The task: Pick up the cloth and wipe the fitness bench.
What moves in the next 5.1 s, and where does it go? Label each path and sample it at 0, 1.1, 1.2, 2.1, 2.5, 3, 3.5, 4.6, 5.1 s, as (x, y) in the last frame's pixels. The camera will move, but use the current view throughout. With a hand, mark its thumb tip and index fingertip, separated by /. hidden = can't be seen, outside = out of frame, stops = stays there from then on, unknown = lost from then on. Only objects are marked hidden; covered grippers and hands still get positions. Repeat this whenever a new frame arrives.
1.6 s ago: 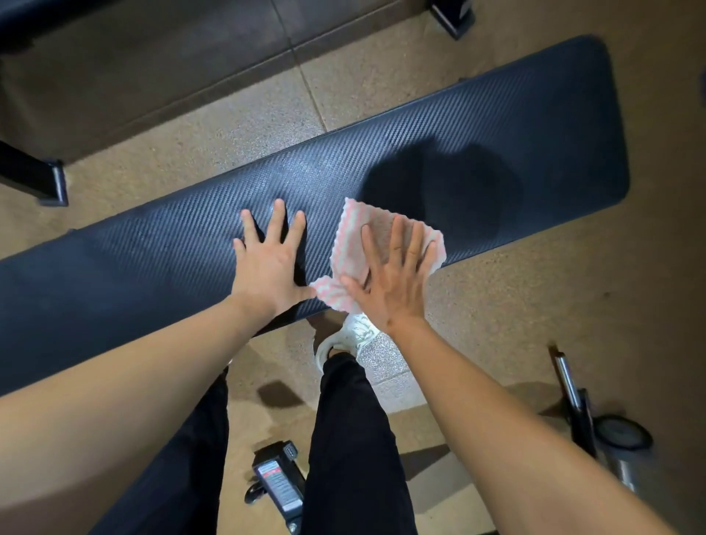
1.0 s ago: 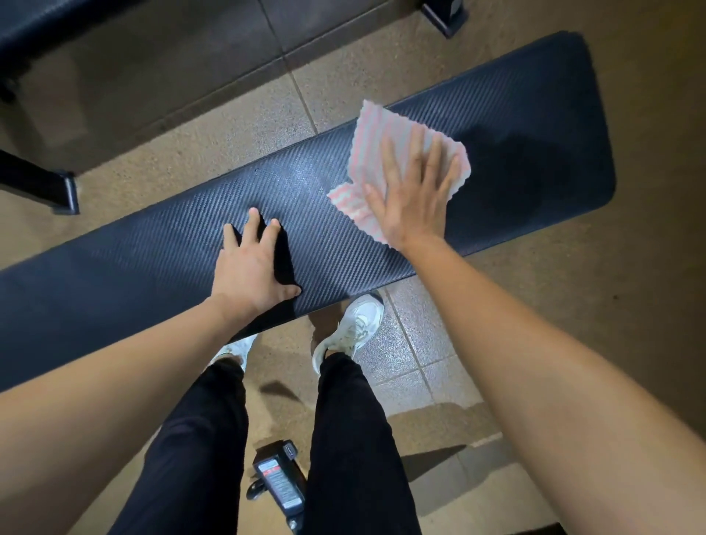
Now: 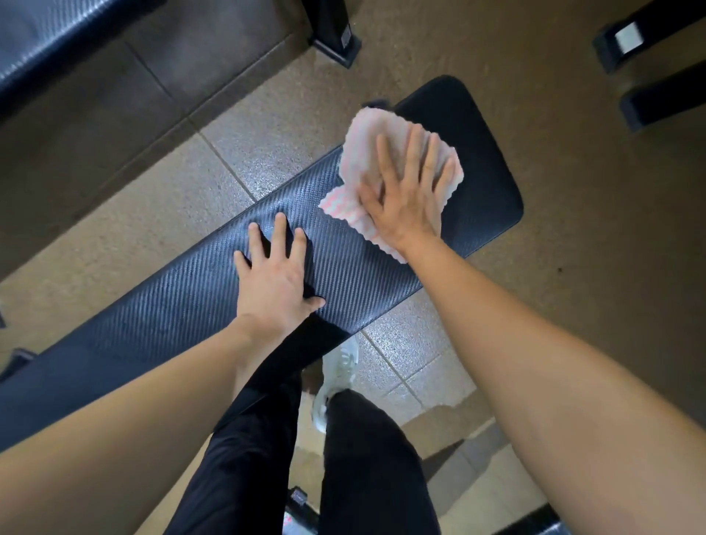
pink and white cloth: (388, 176) (452, 144) (464, 172) (533, 193) (529, 183) (504, 126) (454, 60) (264, 180) (192, 235)
left hand: (323, 301)/(295, 230) (404, 250)/(357, 186) (408, 249)/(352, 189) (431, 240)/(385, 177) (429, 239)/(385, 177) (436, 243)/(385, 184) (425, 242)/(384, 184) (304, 302)/(228, 280) (271, 334)/(221, 301)
right hand: (365, 183)/(390, 141) (446, 155)/(464, 112) (459, 190)/(480, 148) (542, 180)/(519, 192) (526, 169)/(515, 186) (495, 105)/(493, 123) (448, 48)/(446, 62) (249, 186)/(281, 154) (173, 243)/(203, 231)

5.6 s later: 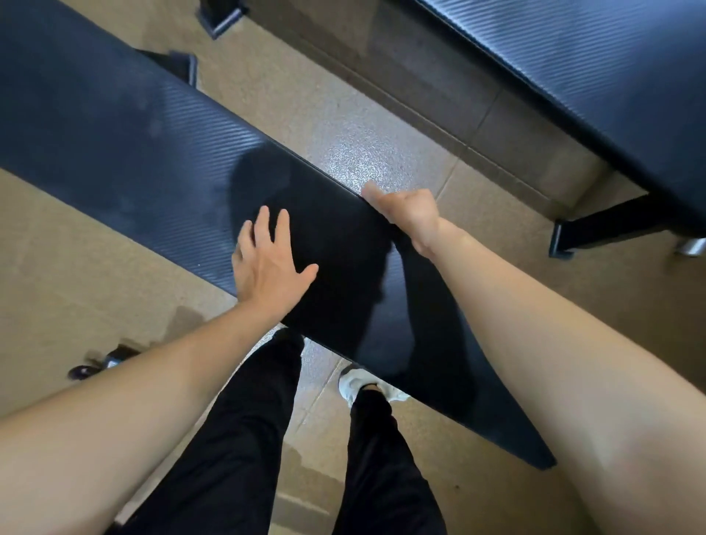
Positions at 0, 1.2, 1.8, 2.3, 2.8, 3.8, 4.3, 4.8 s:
pink and white cloth: (375, 196) (212, 95) (111, 31) outside outside outside (68, 199) (147, 245)
left hand: (317, 265)/(280, 211) (177, 207)/(152, 181) (83, 189)/(49, 152) (48, 174)/(3, 131) outside outside (75, 198)/(81, 214) (159, 240)/(162, 253)
right hand: (362, 185)/(376, 208) (193, 76)/(208, 88) (91, 22)/(138, 53) outside outside (85, 133)/(42, 70) (151, 165)/(126, 122) (272, 263)/(260, 209)

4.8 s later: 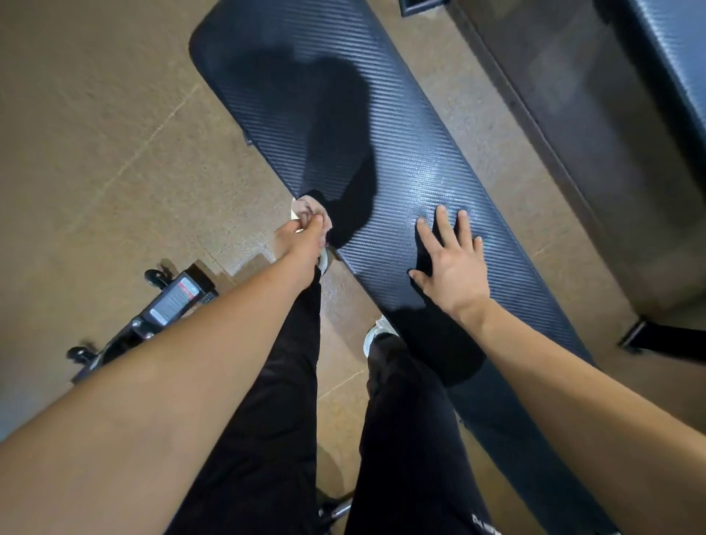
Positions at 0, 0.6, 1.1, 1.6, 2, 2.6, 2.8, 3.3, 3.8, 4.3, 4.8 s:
pink and white cloth: (311, 214) (345, 266) (373, 304) (417, 361) (464, 422) (524, 502) (541, 526) (522, 524) outside outside outside
left hand: (322, 214)/(321, 227) (353, 267)/(350, 272) (379, 302)/(380, 311) (420, 359)/(424, 374) (471, 423)/(469, 426) (528, 502)/(526, 512) (543, 528)/outside (535, 513)/(513, 511) (532, 484)/(517, 497) (542, 503)/(520, 505) outside
right hand: (415, 275)/(426, 223) (417, 284)/(425, 241) (446, 355)/(462, 311) (489, 384)/(502, 344) (554, 489)/(578, 458) (599, 533)/(622, 514) outside (522, 534)/(522, 526) outside/(562, 534) outside outside

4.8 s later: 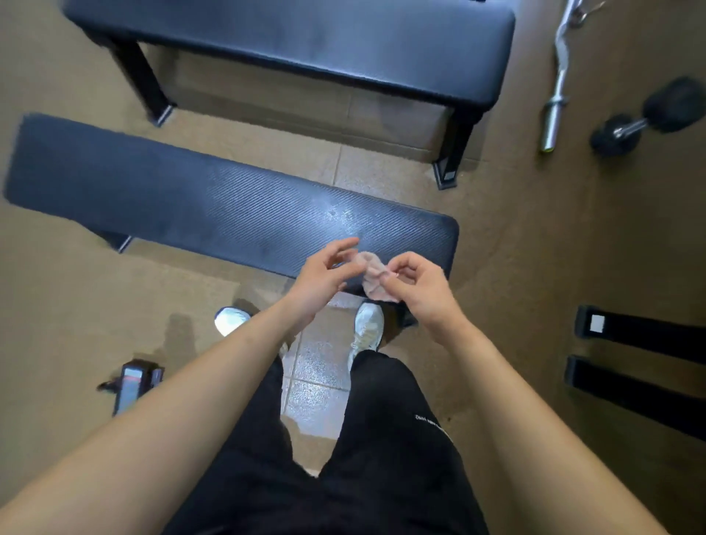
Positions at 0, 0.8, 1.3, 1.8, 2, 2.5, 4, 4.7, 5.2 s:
pink and white cloth: (375, 277) (72, 268) outside outside outside outside outside outside outside
left hand: (365, 265)/(362, 243) outside outside outside outside outside outside outside outside
right hand: (380, 281)/(388, 277) outside outside outside outside outside outside outside outside

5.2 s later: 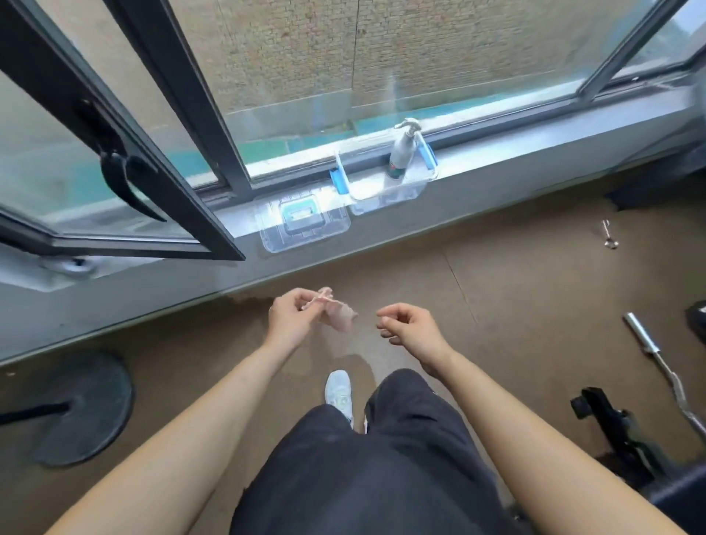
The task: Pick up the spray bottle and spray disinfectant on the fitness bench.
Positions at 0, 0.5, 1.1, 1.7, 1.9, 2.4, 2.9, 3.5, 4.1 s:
pink and white cloth: (334, 311) (304, 203) (304, 203) (304, 203) (304, 203) (304, 203) hidden hidden hidden
white and teal spray bottle: (403, 149) (403, 149) (401, 145) (421, 145) (437, 154) (495, 281) (545, 516) outside outside
left hand: (329, 297)/(323, 304) (294, 202)/(291, 209) (344, 154)/(345, 153) (412, 147)/(411, 126) (422, 160)/(428, 140) (464, 263)/(486, 260) (505, 476)/(534, 473) outside outside
right hand: (386, 324)/(379, 319) (395, 173)/(394, 168) (407, 121)/(414, 129) (473, 84)/(469, 97) (490, 92)/(487, 108) (560, 254)/(581, 255) outside outside outside

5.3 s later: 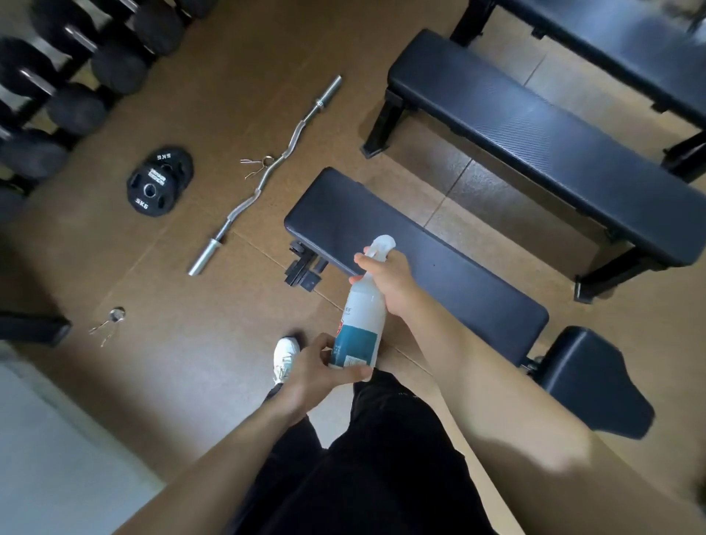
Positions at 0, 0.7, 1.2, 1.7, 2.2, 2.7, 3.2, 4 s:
white and teal spray bottle: (364, 313) (393, 371) (564, 516) outside outside outside outside outside
left hand: (368, 374)/(346, 355) (359, 430)/(362, 392) outside/(518, 530) outside outside outside outside outside
right hand: (357, 255)/(363, 252) (423, 318)/(427, 325) (598, 452)/(600, 457) outside outside outside outside outside

